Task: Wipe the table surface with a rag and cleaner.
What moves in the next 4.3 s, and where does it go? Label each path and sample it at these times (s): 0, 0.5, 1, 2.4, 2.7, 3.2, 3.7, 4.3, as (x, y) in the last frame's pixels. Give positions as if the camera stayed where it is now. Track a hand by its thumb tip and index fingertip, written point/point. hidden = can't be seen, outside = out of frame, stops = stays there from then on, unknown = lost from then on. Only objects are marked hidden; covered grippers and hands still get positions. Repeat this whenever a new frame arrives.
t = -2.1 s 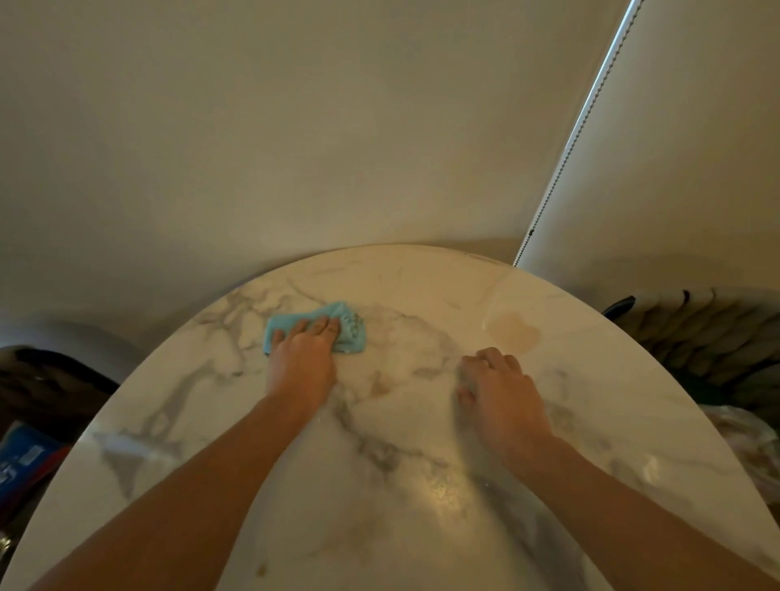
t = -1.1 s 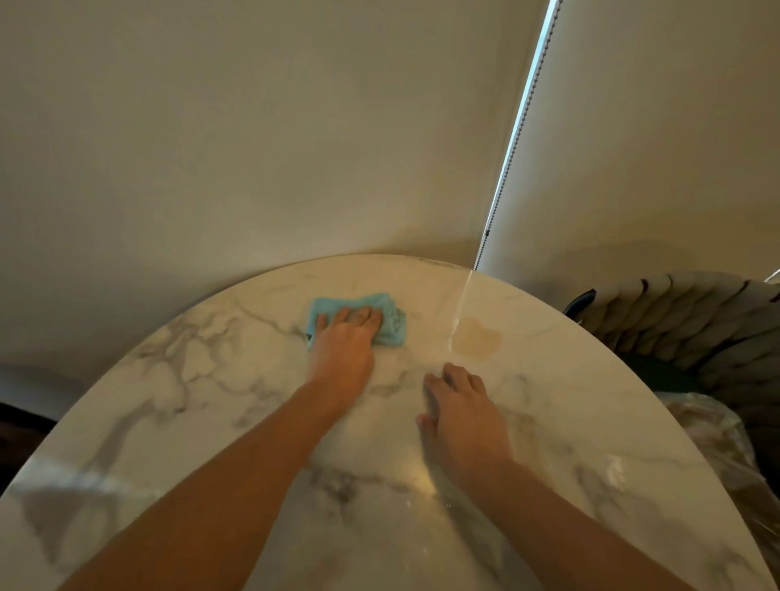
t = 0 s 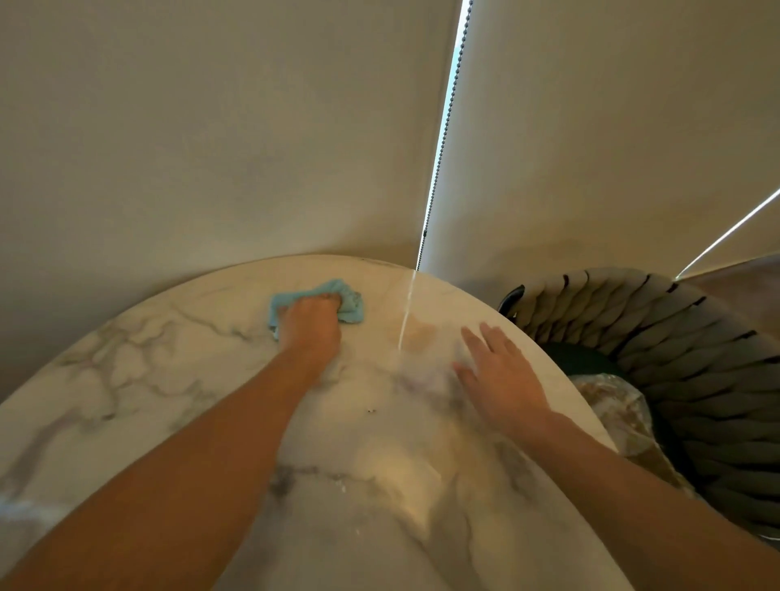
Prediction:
light blue cleaning rag: (317, 305) (392, 322) (381, 355) (496, 425) (498, 407) (454, 508) (416, 478) outside
left hand: (322, 315)/(333, 298) (400, 344)/(408, 319) (387, 387)/(393, 359) (511, 457)/(509, 428) (514, 433)/(515, 401) (456, 564)/(467, 512) (421, 518)/(431, 467) outside
right hand: (457, 356)/(464, 321) (473, 368)/(476, 328) (473, 369)/(477, 328) (581, 498)/(573, 421) (578, 499)/(569, 421) (576, 504)/(569, 430) (572, 551)/(558, 475) (585, 561)/(567, 501)

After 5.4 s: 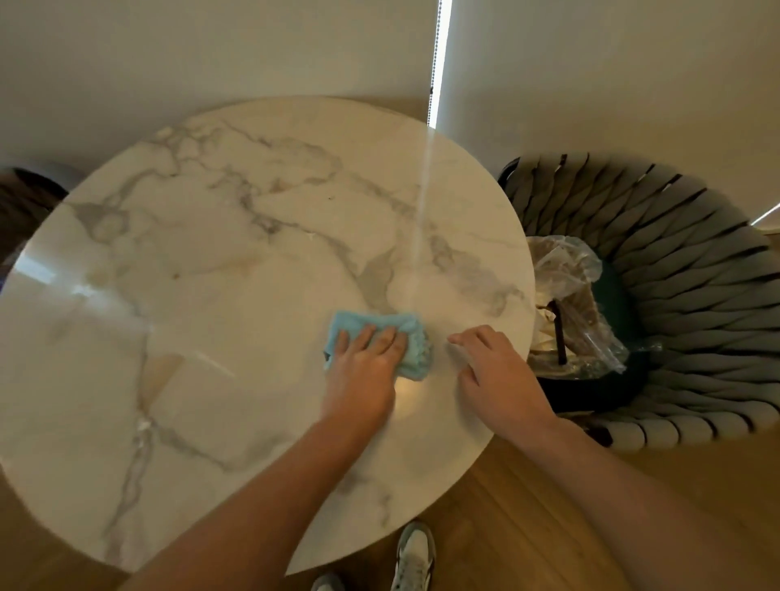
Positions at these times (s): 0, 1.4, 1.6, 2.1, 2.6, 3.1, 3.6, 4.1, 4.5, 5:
light blue cleaning rag: (378, 344) (235, 512) (210, 453) (126, 469) (127, 403) (141, 388) (150, 460) (108, 465) (102, 481) (41, 477)
left hand: (382, 366)/(393, 342) (236, 575)/(258, 513) (205, 487)/(236, 449) (129, 504)/(151, 452) (135, 429)/(149, 387) (143, 414)/(164, 379) (154, 493)/(183, 449) (123, 492)/(132, 442) (130, 519)/(136, 466) (33, 514)/(67, 467)
right hand: (465, 365)/(446, 335) (351, 447)/(356, 391) (352, 445)/(357, 389) (290, 435)/(296, 375) (251, 411)/(257, 352) (250, 411)/(255, 352) (251, 412)/(256, 352) (254, 410)/(259, 353) (249, 414)/(255, 354) (255, 416)/(262, 353)

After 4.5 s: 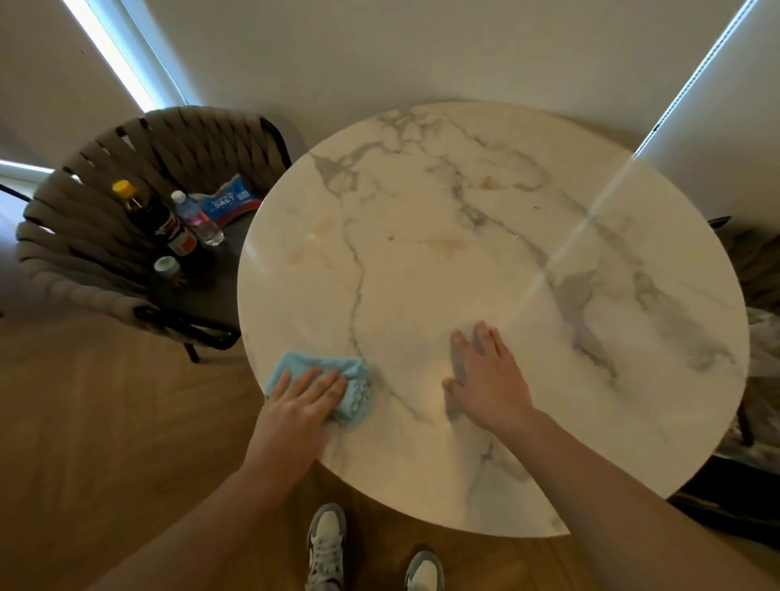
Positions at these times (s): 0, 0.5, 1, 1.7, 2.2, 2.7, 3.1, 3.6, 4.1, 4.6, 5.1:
light blue cleaning rag: (318, 385) (275, 364) (253, 326) (288, 272) (297, 228) (340, 251) (375, 235) (407, 240) (440, 255) (471, 264) (311, 236)
left hand: (330, 424)/(344, 384) (264, 391)/(295, 364) (249, 360)/(273, 325) (288, 292)/(308, 276) (301, 242)/(315, 217) (336, 265)/(355, 255) (372, 248)/(389, 244) (404, 253)/(421, 251) (436, 270)/(453, 265) (470, 280)/(486, 276) (306, 248)/(319, 226)
right hand: (444, 375)/(457, 326) (445, 379)/(459, 327) (391, 317)/(406, 282) (361, 264)/(380, 224) (415, 263)/(448, 231) (416, 262)/(446, 230) (442, 262)/(485, 224) (449, 282)/(501, 249) (494, 258)/(525, 229) (518, 275)/(548, 238) (445, 241)/(456, 206)

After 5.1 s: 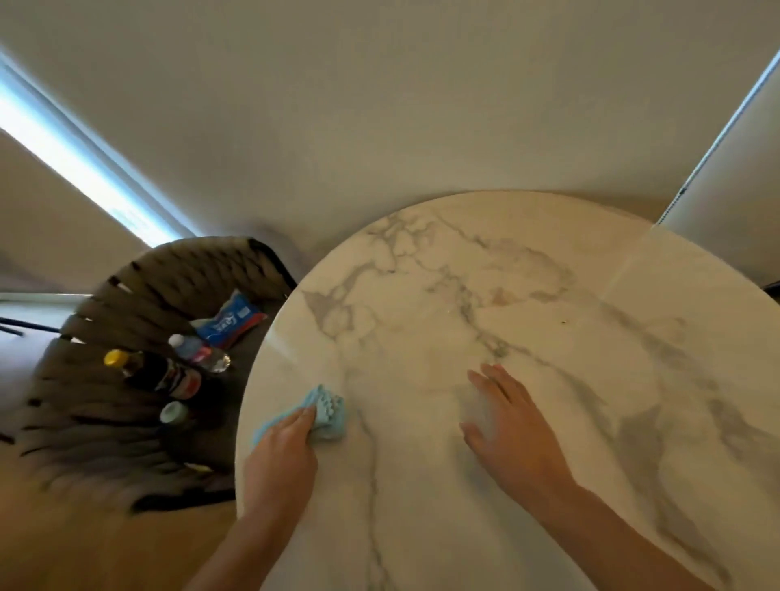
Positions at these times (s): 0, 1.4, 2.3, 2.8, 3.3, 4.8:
light blue cleaning rag: (305, 417) (303, 473) (431, 506) (486, 479) (463, 342) (568, 392)
left hand: (301, 437)/(313, 399) (297, 513)/(324, 478) (434, 546)/(442, 516) (493, 506)/(502, 487) (468, 371)/(478, 354) (579, 417)/(588, 413)
right hand: (462, 414)/(467, 362) (494, 481)/(506, 415) (640, 494)/(664, 434) (644, 467)/(674, 418) (614, 417)/(652, 383) (679, 395)/(698, 357)

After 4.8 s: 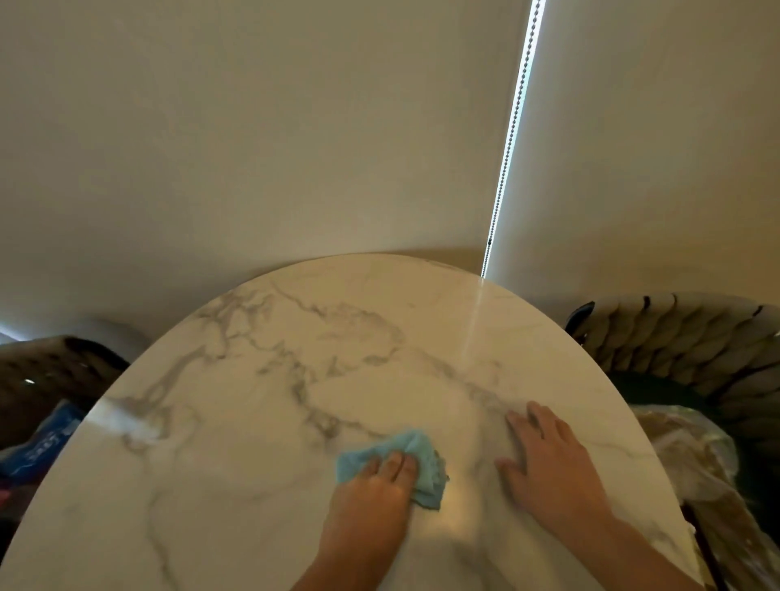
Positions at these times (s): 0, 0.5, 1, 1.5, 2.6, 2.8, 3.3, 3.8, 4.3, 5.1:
light blue cleaning rag: (392, 468) (393, 416) (438, 421) (396, 531) (503, 582) (497, 541) outside outside outside (631, 518)
left hand: (398, 498)/(419, 485) (405, 425)/(410, 392) (427, 429)/(437, 404) (389, 572)/(409, 529) outside/(498, 550) (526, 575)/(526, 550) outside outside outside (649, 528)/(636, 516)
right hand: (493, 446)/(508, 401) (528, 444)/(511, 405) (561, 489)/(545, 434) (562, 491)/(550, 438) outside/(565, 515) (572, 590)/(560, 513) outside/(527, 577) outside/(520, 587) outside (741, 550)/(693, 484)

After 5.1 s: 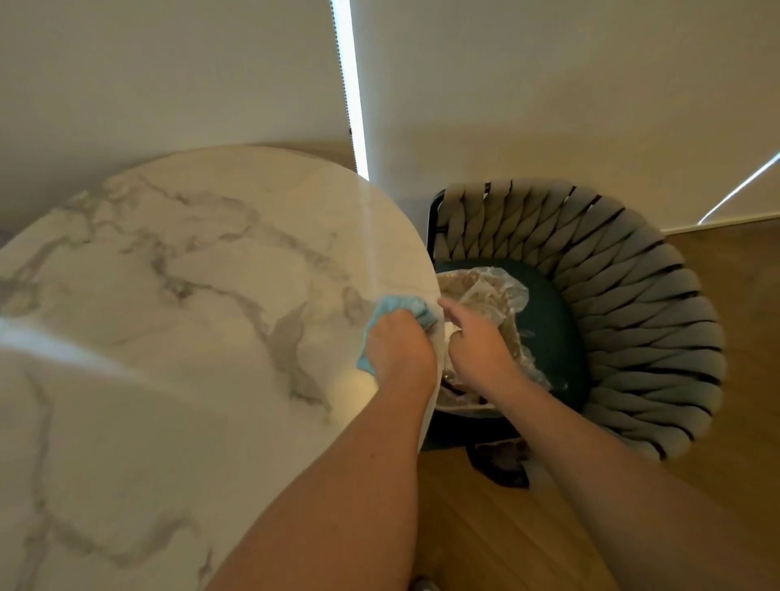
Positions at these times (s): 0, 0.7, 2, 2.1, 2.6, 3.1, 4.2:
light blue cleaning rag: (397, 324) (370, 245) (368, 270) (295, 262) (208, 318) (17, 346) (28, 365)
left hand: (404, 327)/(405, 325) (356, 261)/(367, 246) (347, 289)/(362, 274) (278, 284)/(295, 277) (209, 331)/(218, 331) (7, 362)/(22, 349) (2, 397)/(30, 368)
right hand: (452, 330)/(438, 295) (506, 268)/(496, 243) (453, 257)/(446, 237) (450, 264)/(444, 255) (366, 277)/(372, 265) (256, 352)/(267, 297) (245, 328)/(226, 319)

